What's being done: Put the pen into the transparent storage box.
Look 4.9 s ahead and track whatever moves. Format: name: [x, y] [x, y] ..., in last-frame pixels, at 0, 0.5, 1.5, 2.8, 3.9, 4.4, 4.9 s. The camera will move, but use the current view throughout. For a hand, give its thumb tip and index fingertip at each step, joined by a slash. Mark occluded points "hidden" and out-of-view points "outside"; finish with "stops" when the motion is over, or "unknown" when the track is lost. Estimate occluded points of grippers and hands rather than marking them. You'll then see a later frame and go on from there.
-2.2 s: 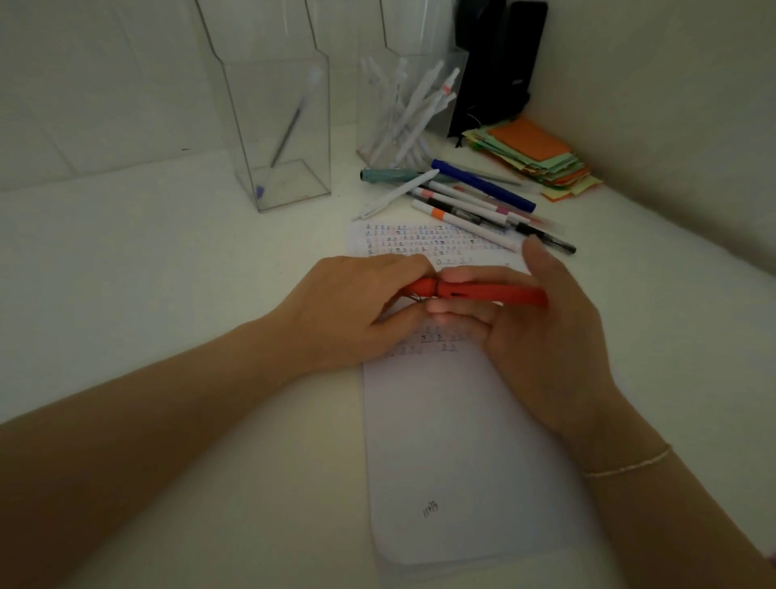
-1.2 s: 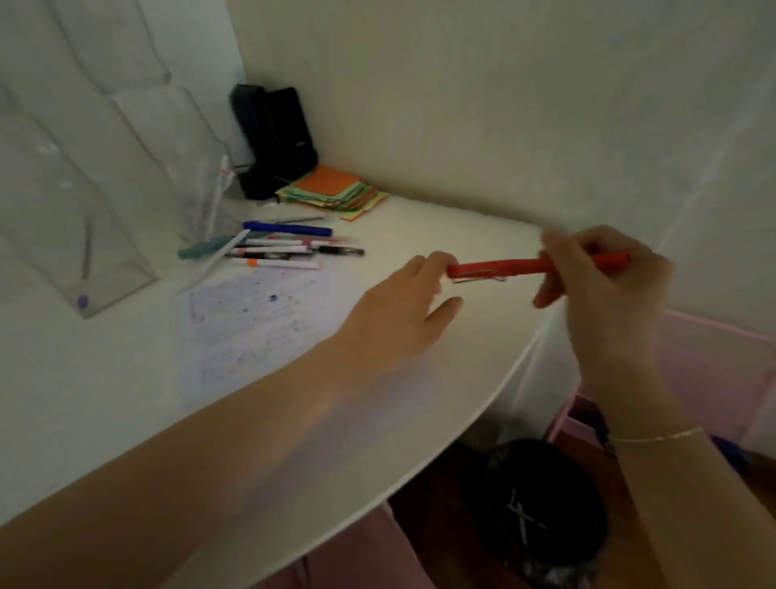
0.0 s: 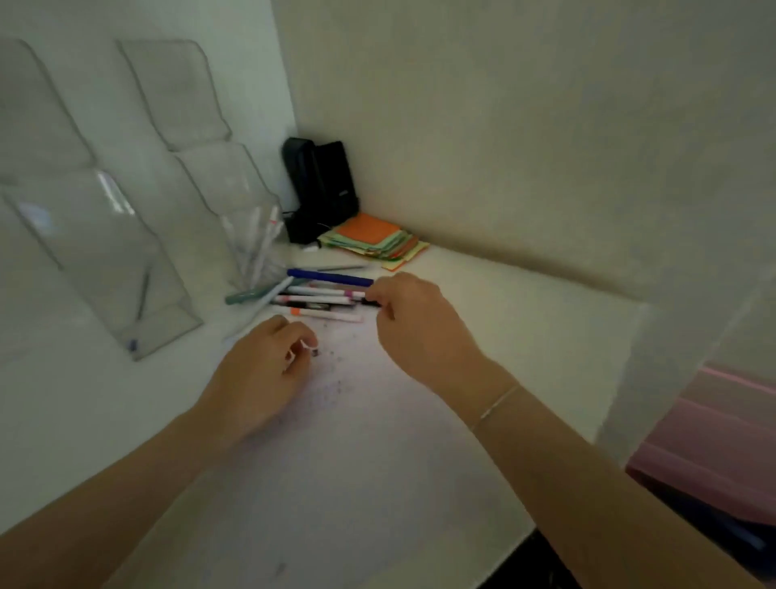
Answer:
white pen with orange band: [321, 315] [298, 311] [289, 330] [356, 351] [360, 345] [351, 347] [321, 367]
left hand: [306, 350]/[319, 345] [267, 359]/[265, 339] [276, 352]/[304, 368] [258, 373]/[264, 388] [266, 364]/[287, 362] [286, 371]/[278, 362] [283, 383]/[289, 387]
right hand: [386, 299]/[367, 286] [308, 307]/[310, 303] [232, 335]/[252, 360] [319, 367]/[337, 383] [302, 340]/[316, 362] [334, 322]/[329, 340] [283, 352]/[293, 369]

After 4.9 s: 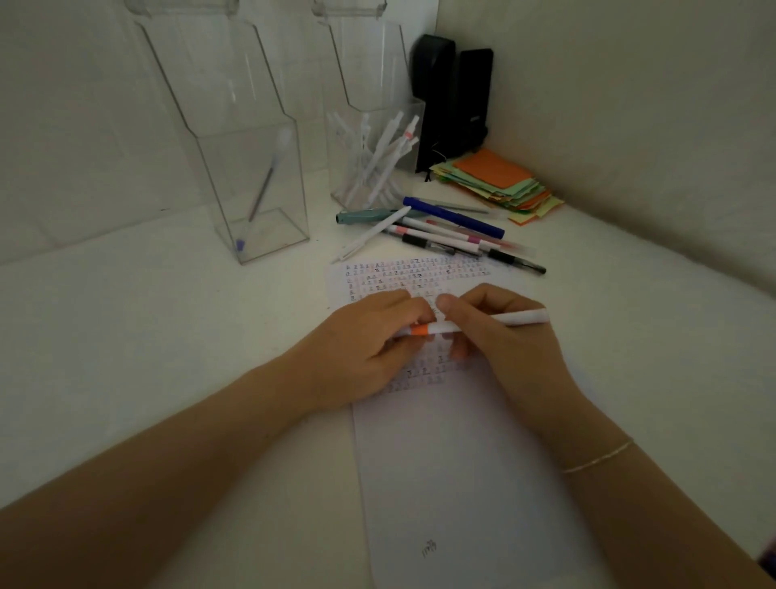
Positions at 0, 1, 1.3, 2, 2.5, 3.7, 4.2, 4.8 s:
white pen with orange band: [473, 323] outside outside outside hidden hidden hidden hidden
clear gel pen with black grip: [424, 244] [424, 244] [424, 244] [424, 244] [424, 244] [437, 239] [464, 248] [528, 296]
left hand: [426, 331]/[429, 337] [560, 320]/[555, 324] [770, 411]/[766, 400] [730, 393]/[737, 384] [417, 298]/[423, 294] [432, 273]/[426, 257] [436, 284]/[421, 278] [440, 325]/[395, 321]
right hand: [438, 296]/[439, 317] [772, 302]/outside outside outside [534, 255]/[509, 238] [382, 243]/[391, 255] [413, 242]/[402, 263] [458, 309]/[470, 333]

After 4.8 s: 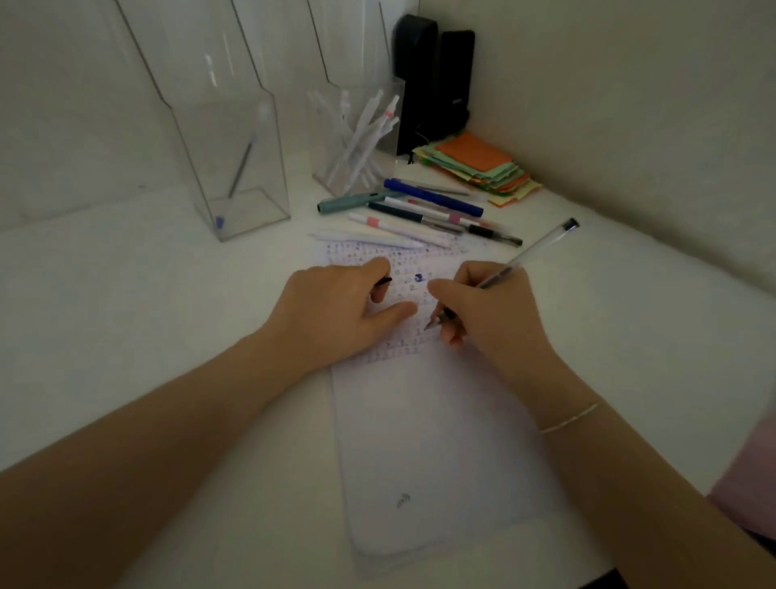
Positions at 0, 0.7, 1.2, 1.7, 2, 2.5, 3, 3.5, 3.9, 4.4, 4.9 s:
clear gel pen with black grip: [502, 273] [501, 282] [498, 285] [534, 282] [484, 285] [456, 286] [439, 281] [339, 81] outside [212, 147] [202, 155]
white click pen with blue mark: [366, 240] [366, 240] [366, 240] [366, 240] [366, 240] [366, 240] [366, 240] [366, 240] [366, 240] [366, 240] [348, 230]
left hand: [416, 299]/[373, 295] [417, 308]/[367, 307] [417, 307]/[367, 306] [417, 309]/[378, 290] [409, 293]/[389, 288] [398, 289]/[391, 303] [397, 250]/[390, 289] [297, 142]/[276, 120] [357, 264]/[345, 212] [357, 267]/[345, 216] [359, 266]/[333, 195]
right hand: [434, 285]/[445, 308] [437, 300]/[452, 323] [433, 302]/[446, 326] [447, 260]/[457, 285] [448, 260]/[445, 266] [456, 240]/[409, 277] [427, 246]/[414, 273] [346, 79]/[316, 36] outside [182, 34]/[183, 53] [367, 240]/[369, 231]

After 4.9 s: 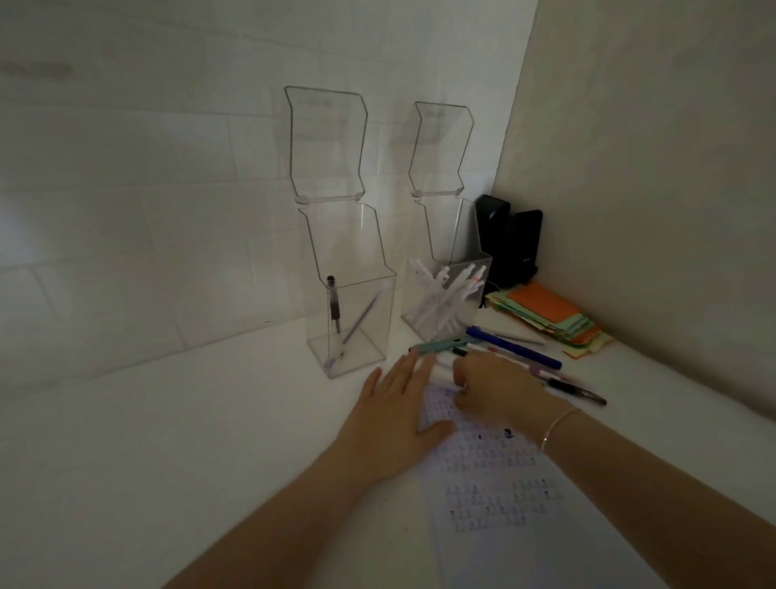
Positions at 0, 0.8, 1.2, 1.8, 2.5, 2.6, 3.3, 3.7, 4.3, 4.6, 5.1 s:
white click pen with blue mark: [444, 381] [470, 349] [473, 348] [614, 444] [587, 451] [589, 452] [581, 448] [589, 401] [514, 360] [502, 342] [456, 254]
left hand: [454, 418]/[432, 350] [453, 393]/[459, 383] [455, 390]/[464, 376] [460, 428]/[468, 396] [463, 430]/[469, 397] [463, 430]/[469, 397] [460, 430]/[468, 396] [522, 439]/[520, 403] [491, 403]/[501, 403] [478, 387]/[488, 386] [420, 387]/[410, 355]
right hand: [456, 389]/[457, 378] [472, 299]/[457, 324] [481, 288]/[471, 321] [526, 433]/[545, 455] [534, 456]/[558, 486] [534, 456]/[560, 488] [534, 458]/[565, 491] [510, 391]/[520, 406] [501, 349]/[546, 304] [502, 310]/[524, 283] [467, 218]/[467, 229]

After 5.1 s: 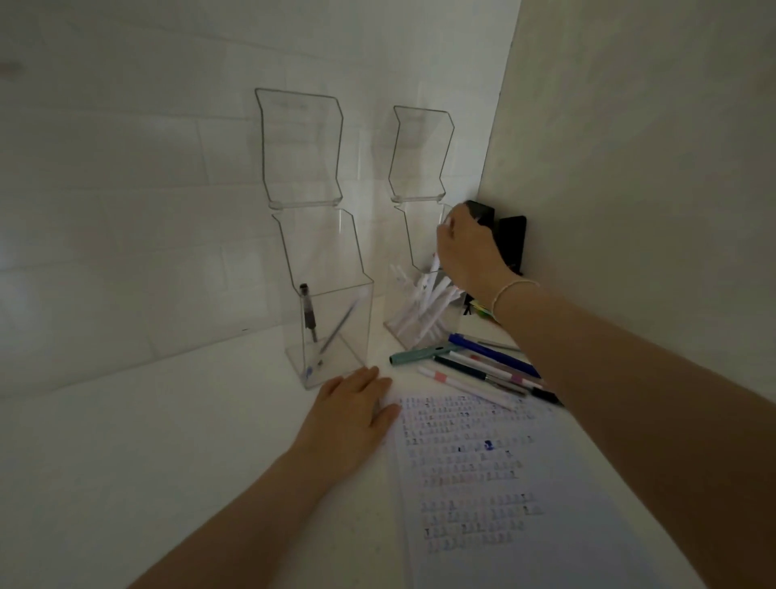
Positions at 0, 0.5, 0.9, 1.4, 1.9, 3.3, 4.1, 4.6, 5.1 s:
white click pen with blue mark: [436, 261] [426, 300] stops
white pen with pink band: [466, 387] [466, 387] [456, 375] [509, 365] [566, 476] [566, 467] [577, 483] [567, 493] [562, 512]
left hand: [398, 398]/[390, 364] [397, 398]/[392, 365] [403, 383]/[391, 339] [466, 400]/[462, 401] [536, 475]/[509, 512] [468, 457]/[433, 470] [493, 475]/[492, 468] [505, 456]/[512, 481] [499, 456]/[500, 516]
right hand: [447, 224]/[447, 235] [448, 331]/[454, 345] [451, 371]/[441, 365] [443, 372]/[457, 389] [526, 433]/[511, 474] [524, 469]/[544, 501] [554, 439]/[539, 463] [527, 445]/[522, 497] [513, 458]/[538, 531]

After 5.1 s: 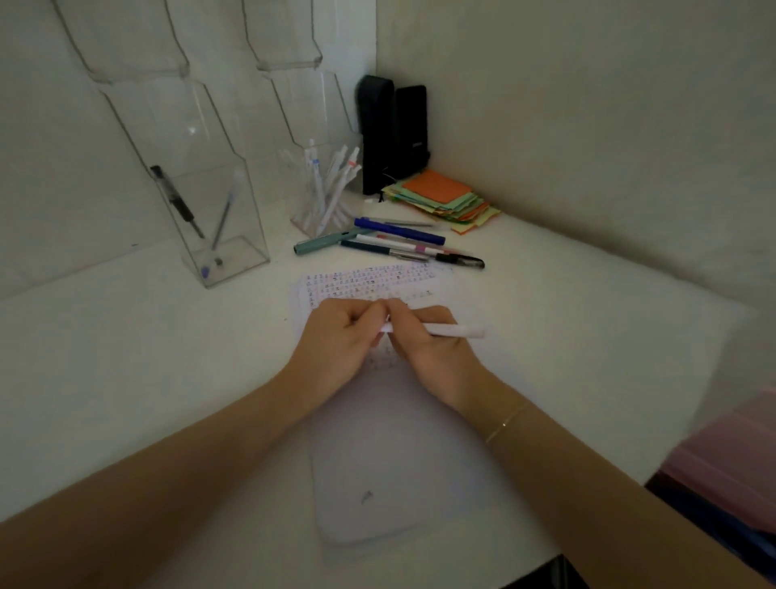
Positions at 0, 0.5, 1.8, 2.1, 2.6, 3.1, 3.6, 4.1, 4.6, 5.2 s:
white pen with pink band: [427, 329] [719, 340] hidden hidden hidden hidden hidden hidden hidden hidden
dark green pen with silver cap: [384, 250] [384, 250] [384, 250] [384, 250] [384, 220] [393, 236] [481, 273] [465, 313] stops
left hand: [381, 302]/[373, 343] [624, 291]/[631, 321] [374, 294]/[382, 287] [344, 300]/[350, 302] [352, 272]/[339, 245] [355, 259]/[354, 287] [362, 291]/[331, 315] [374, 321]/[333, 327] stops
right hand: [388, 298]/[407, 347] [709, 301]/[691, 312] [450, 239]/[431, 228] [394, 247]/[387, 241] [360, 230]/[370, 227] [346, 235]/[343, 257] [405, 280]/[415, 296] [412, 316]/[429, 337] [411, 323]/[430, 342] [415, 323]/[435, 341]

